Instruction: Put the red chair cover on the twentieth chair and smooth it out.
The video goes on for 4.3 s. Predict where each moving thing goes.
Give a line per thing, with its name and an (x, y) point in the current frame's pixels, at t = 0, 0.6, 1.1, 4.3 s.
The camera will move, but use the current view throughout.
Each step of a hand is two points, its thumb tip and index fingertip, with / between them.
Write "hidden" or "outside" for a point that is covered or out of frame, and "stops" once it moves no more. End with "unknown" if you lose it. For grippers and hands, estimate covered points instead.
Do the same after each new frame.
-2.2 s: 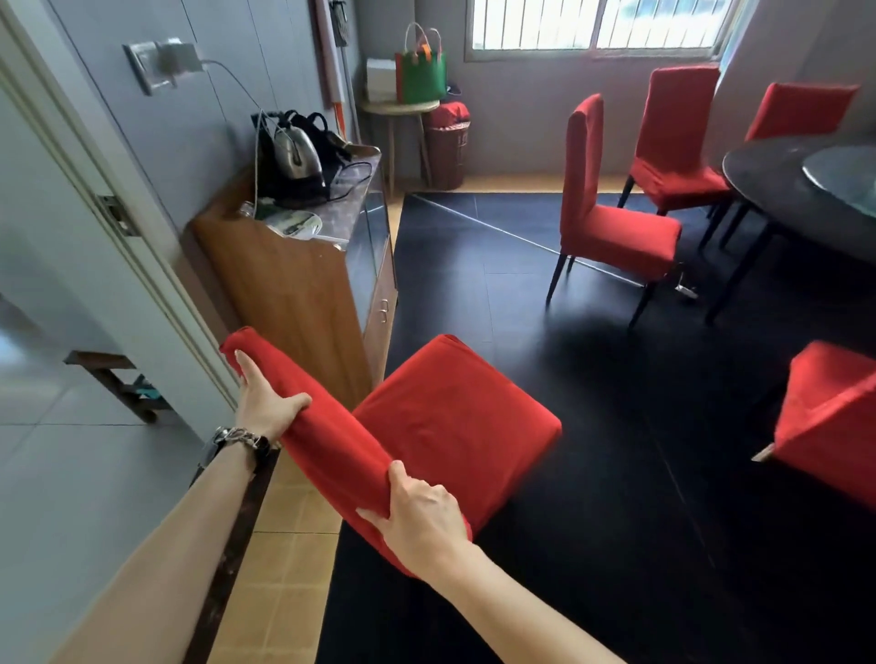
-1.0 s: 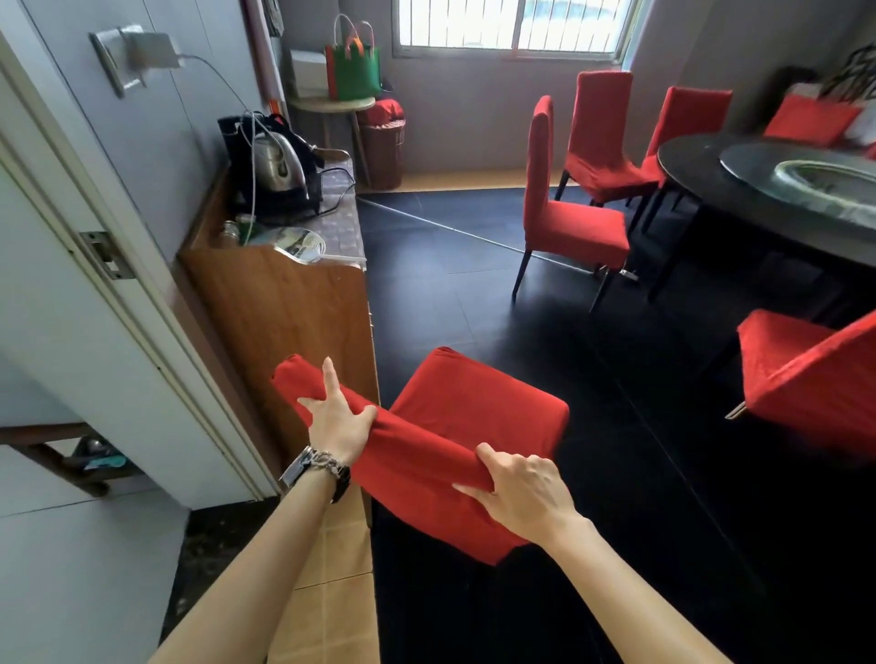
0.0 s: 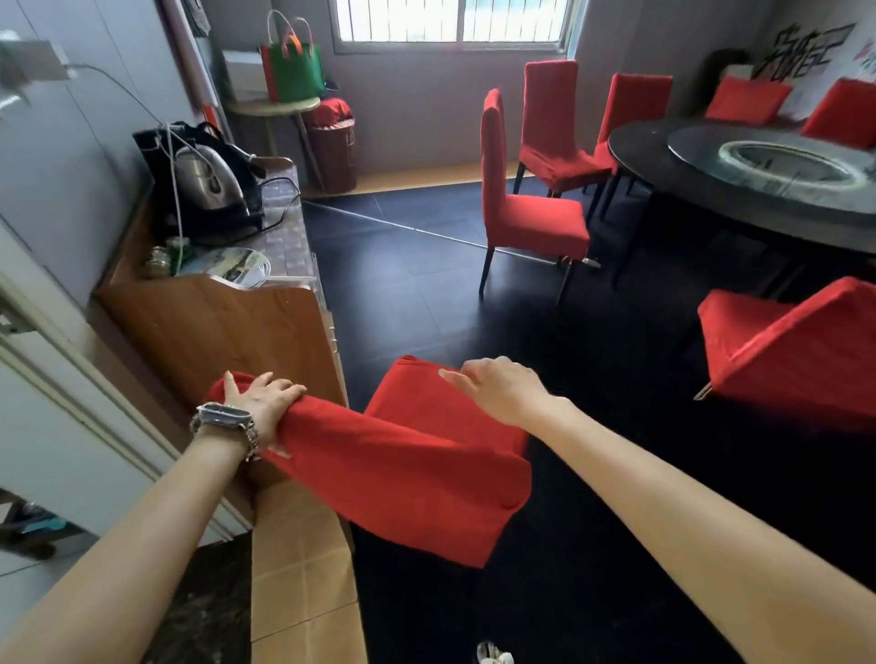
red covered dining chair: (404, 459) (412, 459) (465, 411) (529, 344)
left hand: (294, 458)/(303, 382) (294, 421)/(290, 408) (413, 384)/(387, 351) (445, 324)/(449, 303)
right hand: (441, 370)/(470, 393) (412, 472)/(416, 436) (520, 390)/(520, 356) (598, 347)/(623, 333)

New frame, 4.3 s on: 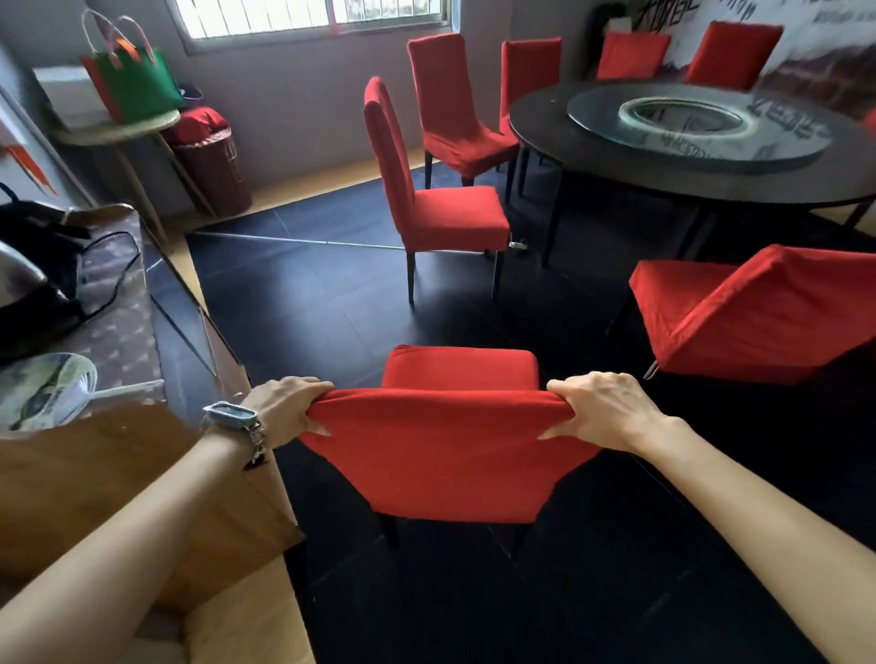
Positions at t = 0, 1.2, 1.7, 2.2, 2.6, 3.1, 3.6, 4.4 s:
red covered dining chair: (449, 438) (449, 297) (434, 276) (426, 280) (439, 258) (448, 249) (464, 249) (462, 222)
left hand: (335, 431)/(339, 392) (377, 263)/(383, 247) (380, 246)/(385, 230) (374, 250)/(379, 235) (394, 225)/(395, 210) (399, 214)/(402, 198) (418, 215)/(422, 197) (415, 187)/(420, 169)
right hand: (535, 433)/(562, 404) (499, 298)/(526, 282) (488, 275)/(516, 259) (484, 285)/(510, 266) (505, 255)/(526, 233) (508, 241)/(532, 222) (529, 237)/(552, 219) (506, 223)/(528, 206)

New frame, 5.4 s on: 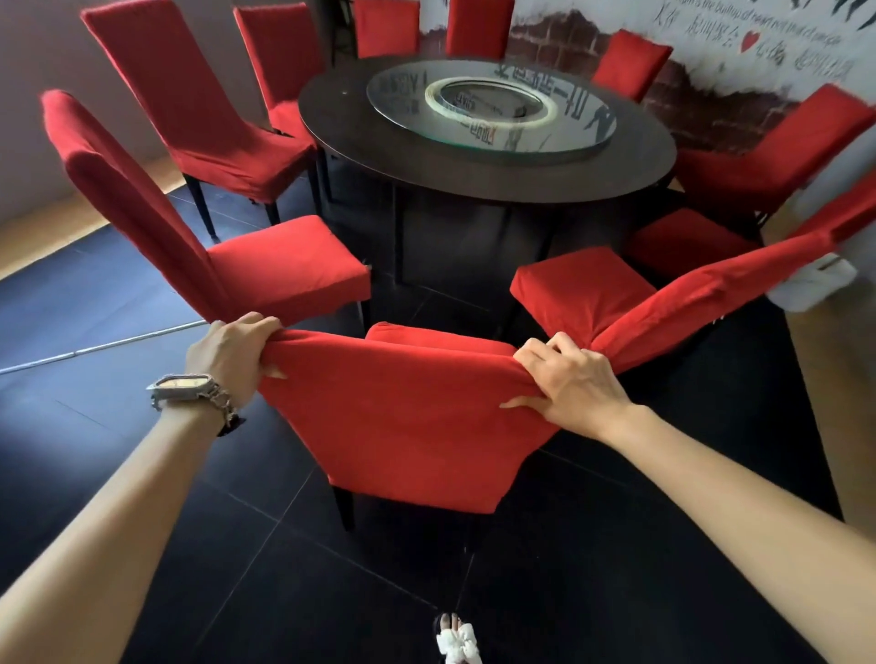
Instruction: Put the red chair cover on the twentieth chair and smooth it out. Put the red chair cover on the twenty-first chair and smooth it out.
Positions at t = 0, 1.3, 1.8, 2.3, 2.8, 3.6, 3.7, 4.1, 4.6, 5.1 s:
red covered dining chair: (404, 418) (398, 434) (439, 379) (460, 310) (450, 291) (467, 323) stops
left hand: (290, 366)/(281, 333) (239, 396)/(236, 407) (320, 337)/(319, 349) (360, 260)/(351, 278) (348, 225)/(339, 249) (455, 207)/(432, 226) (491, 211)/(462, 229) (721, 237)/(678, 252) outside/(826, 282) (816, 234)/(810, 233)
right hand: (502, 402)/(525, 361) (503, 392)/(504, 420) (559, 321)/(553, 352) (554, 271)/(549, 298) (551, 243)/(540, 274) (643, 304)/(645, 326) (679, 315)/(678, 335) outside/(866, 358) outside outside

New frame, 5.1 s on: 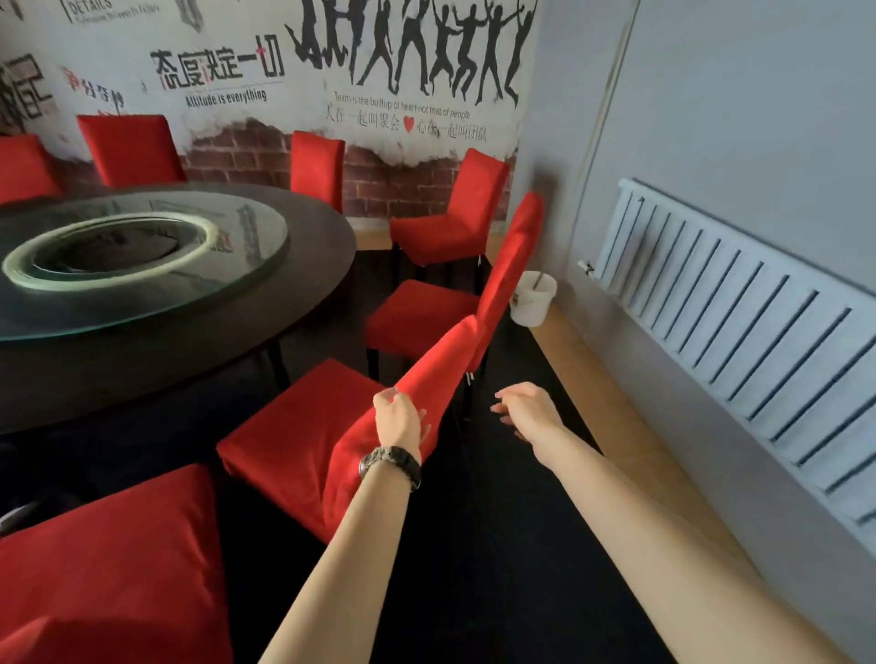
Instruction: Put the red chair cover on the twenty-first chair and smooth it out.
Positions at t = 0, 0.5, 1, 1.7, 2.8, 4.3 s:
red covered dining chair: (465, 304) (465, 304) (465, 304) (465, 304) (480, 280) (466, 265)
left hand: (397, 400)/(400, 389) (446, 337)/(446, 339) (536, 262)/(537, 262) (536, 210)/(539, 210) (543, 225)/(513, 216) (515, 213)/(493, 222)
right hand: (505, 397)/(495, 393) (520, 335)/(514, 343) (596, 258)/(590, 265) (580, 217)/(578, 223) (536, 223)/(516, 201) (506, 220)/(480, 209)

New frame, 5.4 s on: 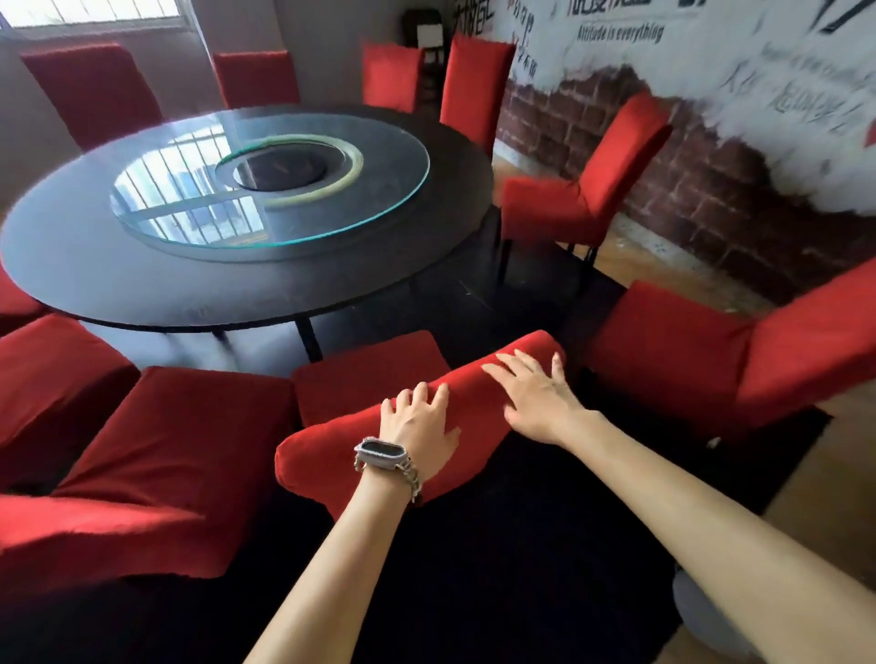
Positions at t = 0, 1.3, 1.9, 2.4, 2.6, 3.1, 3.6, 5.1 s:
red covered dining chair: (404, 418) (484, 381) stops
red covered dining chair: (739, 356) (739, 356) (739, 356) (739, 356) (739, 356) (739, 356) (739, 348) (713, 361)
left hand: (459, 423)/(442, 376) (815, 367)/(795, 380) outside/(871, 289) outside outside outside outside outside
right hand: (508, 403)/(485, 356) outside outside outside outside outside outside outside

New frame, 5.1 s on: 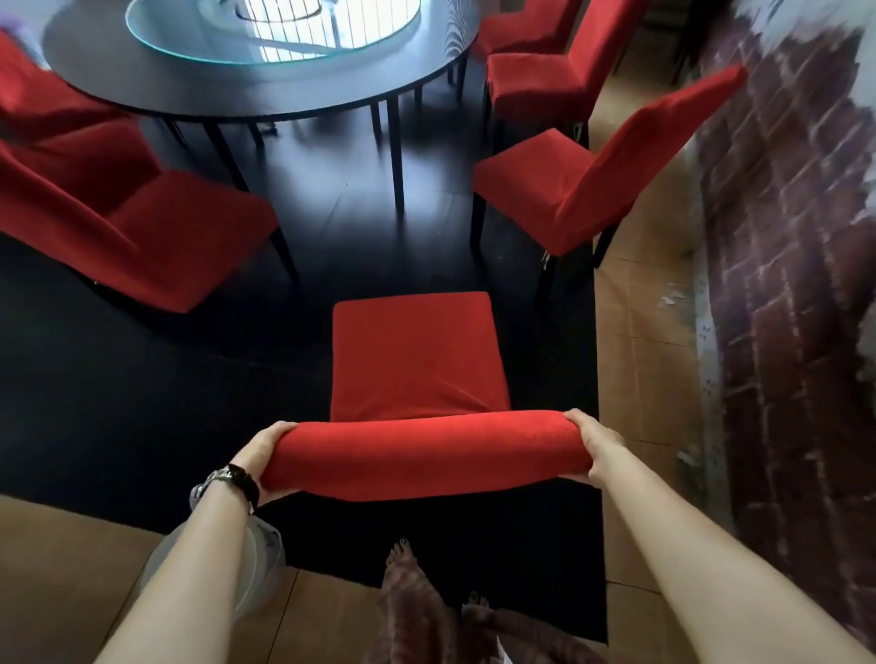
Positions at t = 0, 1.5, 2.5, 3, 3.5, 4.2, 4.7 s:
red covered dining chair: (422, 411) (386, 318) (378, 265) (374, 266) (365, 247) (339, 242) (339, 242)
left hand: (301, 421)/(303, 439) (255, 287)/(254, 292) (356, 238)/(318, 195) (346, 223)/(319, 209) (340, 198)/(311, 180) (441, 125)/(432, 119) (540, 116)/(537, 116)
right hand: (557, 413)/(576, 434) (471, 263)/(477, 271) (419, 194)/(430, 158) (404, 218)/(389, 192) (392, 191)/(384, 155) (481, 151)/(489, 135) (618, 148)/(615, 157)

